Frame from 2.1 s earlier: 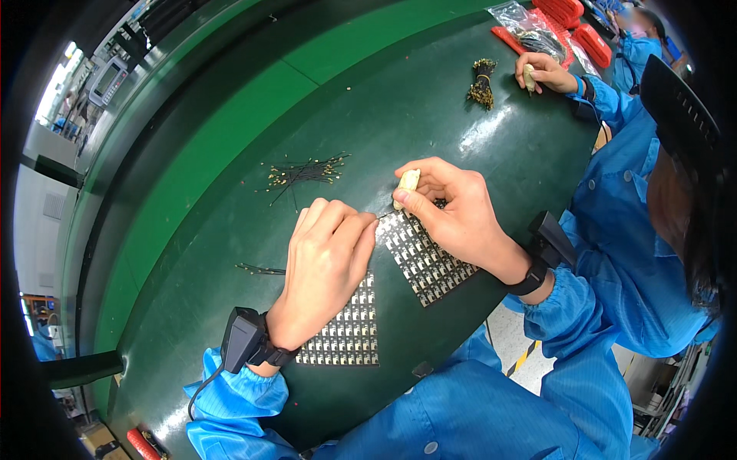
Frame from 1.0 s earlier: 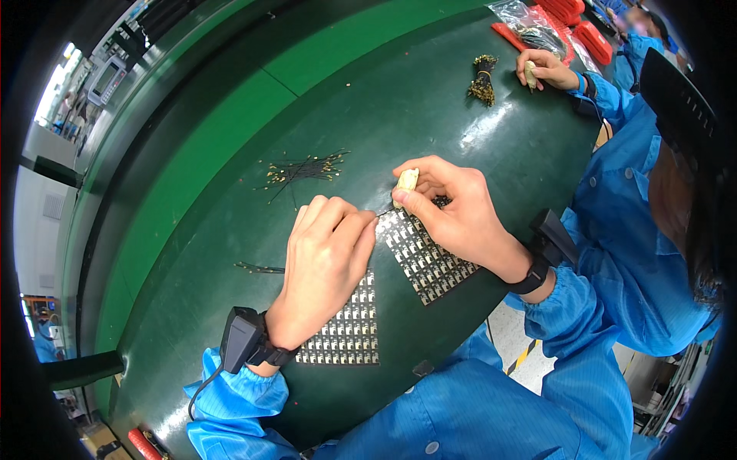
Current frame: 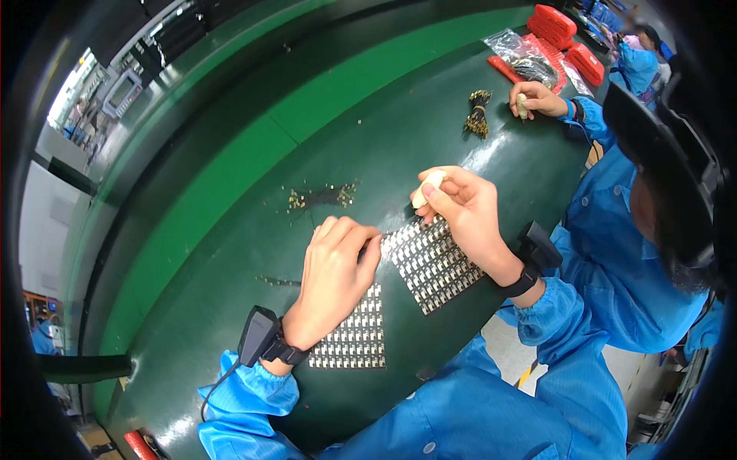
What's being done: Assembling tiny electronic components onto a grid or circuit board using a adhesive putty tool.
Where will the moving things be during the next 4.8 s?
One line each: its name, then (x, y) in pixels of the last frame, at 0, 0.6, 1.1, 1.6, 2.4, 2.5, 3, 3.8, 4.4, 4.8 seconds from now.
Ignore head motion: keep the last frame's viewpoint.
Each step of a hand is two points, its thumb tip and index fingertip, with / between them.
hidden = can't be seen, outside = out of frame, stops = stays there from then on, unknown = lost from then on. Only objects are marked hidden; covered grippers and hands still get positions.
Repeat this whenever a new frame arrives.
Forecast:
pale yellow putty tool: (427, 189) (430, 239) (435, 219) (408, 211) (407, 216) (407, 216) (408, 217) (401, 228) (414, 208) (411, 208)
left hand: (376, 240)/(375, 238) (374, 220)/(373, 219) (367, 245)/(366, 243) (364, 247)/(363, 246) (366, 248)/(367, 246) (367, 248)/(368, 246) (367, 248)/(368, 246) (368, 246)/(369, 244) (373, 246)/(372, 244) (374, 243)/(372, 240)
right hand: (422, 185)/(418, 176) (426, 249)/(429, 240) (425, 226)/(425, 211) (398, 216)/(400, 203) (397, 222)/(400, 209) unknown

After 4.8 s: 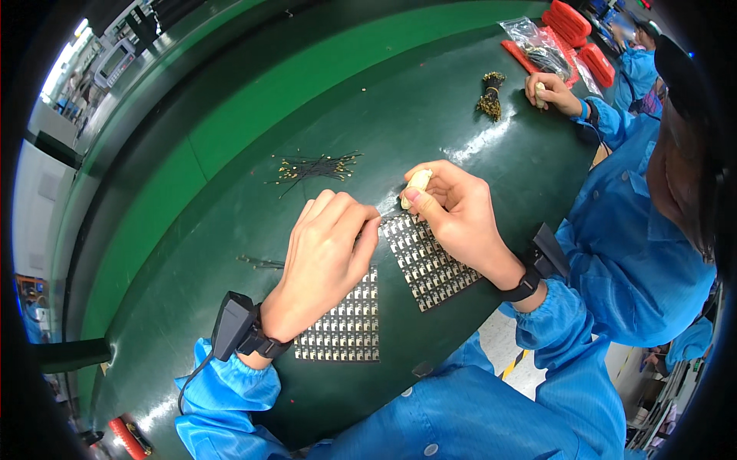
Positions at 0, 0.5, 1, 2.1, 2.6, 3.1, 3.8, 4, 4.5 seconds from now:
pale yellow putty tool: (416, 186) (422, 181) (491, 291) (508, 320) (482, 275) (471, 224) (440, 174) (428, 166) (417, 175)
thin black wire with gold tips: (388, 215) (362, 225) (362, 225) (362, 225) (362, 225) (362, 225) hidden hidden hidden
thin black wire with gold tips: hidden hidden hidden hidden (360, 294) hidden hidden hidden (391, 208)
left hand: (372, 223)/(371, 220) (364, 209)/(362, 209) (388, 301)/(416, 300) (389, 312)/(407, 298) (383, 296)/(390, 276) (342, 209)/(359, 179) (375, 219)/(376, 212) (365, 214)/(369, 207) (366, 212)/(370, 205)
right hand: (406, 191)/(406, 184) (415, 182)/(411, 175) (409, 307)/(405, 284) (412, 351)/(434, 301) (418, 295)/(410, 287) (420, 238)/(419, 228) (432, 177)/(423, 179) (411, 185)/(405, 153) (401, 187)/(399, 165)

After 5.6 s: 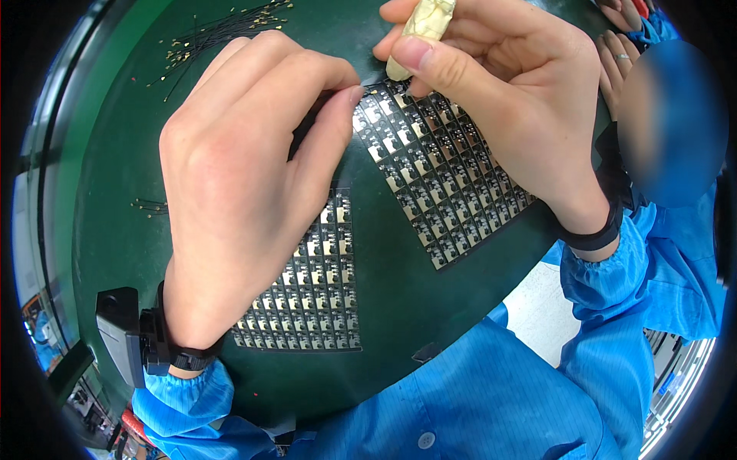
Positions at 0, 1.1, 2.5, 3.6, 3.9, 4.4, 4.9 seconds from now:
pale yellow putty tool: (420, 32) (422, 38) (429, 46) (514, 175) (541, 110) (319, 169) (272, 203)
circuit board grid panel: (447, 172) (447, 172) (447, 172) (447, 172) (530, 86) (625, 61) (625, 61)
thin black wire with gold tips: (371, 84) (376, 85) (383, 85) (415, 130) (471, 92) hidden hidden
left hand: (329, 95)/(330, 82) (330, 98)/(335, 83) (353, 98)/(358, 81) (284, 62)/(282, 32) (420, 149)/(442, 113) unknown
right hand: (393, 56)/(388, 16) (390, 62)/(384, 23) (406, 69)/(399, 30) (506, 179)/(500, 151) (527, 112)/(522, 92) (321, 199)/(341, 191) (281, 228)/(285, 214)

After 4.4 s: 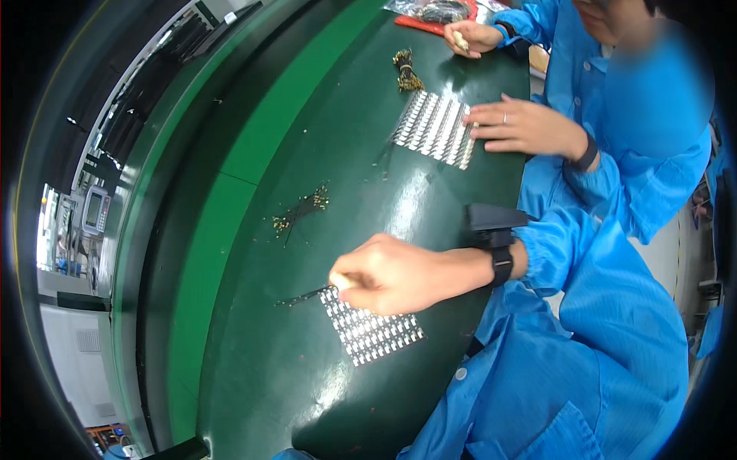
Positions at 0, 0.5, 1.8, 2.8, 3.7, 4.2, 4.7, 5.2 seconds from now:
pale yellow putty tool: (342, 281) (323, 306) (329, 306) (373, 214) (304, 207) (278, 227) (288, 223) (310, 203)
bunch of loose black wires: (301, 210) (301, 210) (349, 171) (335, 179) (298, 222) (276, 251) (281, 247) (281, 243)
left hand: (207, 344)/(196, 320) (152, 409)/(145, 388) (332, 188)/(332, 175) (270, 207)/(268, 203) (211, 221)/(213, 209) (202, 232)/(207, 210) (235, 288)/(234, 283) (260, 281)/(261, 272)
right hand: (349, 296)/(359, 289) (332, 318)/(333, 312) (337, 319)/(345, 308) (367, 220)/(374, 218) (297, 216)/(306, 213) (268, 237)/(278, 237) (280, 231)/(291, 232) (300, 210)/(299, 214)

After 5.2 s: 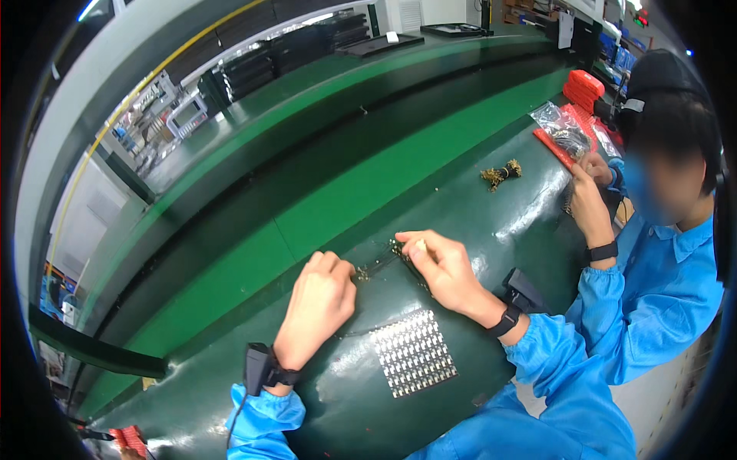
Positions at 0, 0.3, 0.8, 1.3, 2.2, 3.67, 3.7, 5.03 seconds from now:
pale yellow putty tool: (419, 246) (430, 270) (424, 283) (419, 295) (425, 287) (429, 291) stops
left hand: (343, 281)/(348, 275) (386, 302)/(392, 293) (364, 304)/(363, 298) (375, 327)/(378, 322) (385, 323)/(389, 315) (390, 321)/(395, 313) stops
right hand: (410, 247)/(405, 249) (404, 280)/(399, 267) (381, 289)/(381, 284) (394, 317)/(391, 300) (416, 293)/(414, 263) (420, 301)/(418, 276) stops

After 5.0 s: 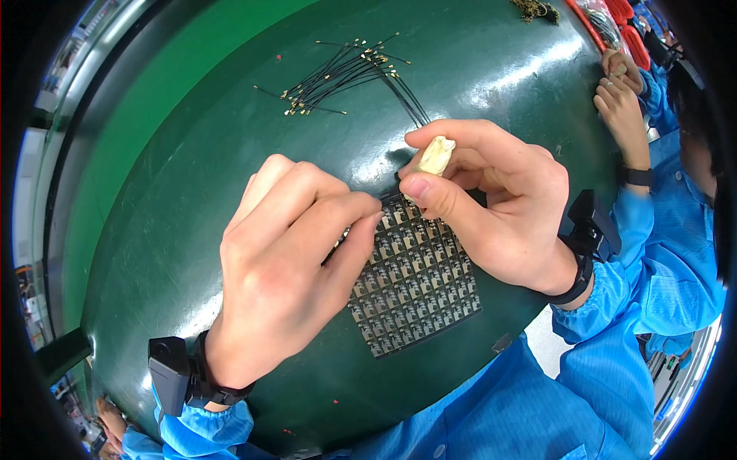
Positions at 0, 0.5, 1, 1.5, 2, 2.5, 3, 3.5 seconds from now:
pale yellow putty tool: (433, 161) (428, 162) (425, 163) (407, 194) (426, 171) (439, 148) (437, 156) (437, 158)
left hand: (354, 219)/(362, 208) (352, 222)/(358, 209) (348, 223)/(354, 210) (345, 220)/(352, 209) (359, 213)/(362, 205) (366, 203)/(365, 197) stops
right hand: (412, 182)/(408, 131) (406, 185)/(403, 133) (406, 186)/(401, 135) (392, 205)/(393, 178) (401, 182)/(408, 163) (412, 157)/(416, 141) (406, 166)/(416, 145) (405, 168)/(416, 148)

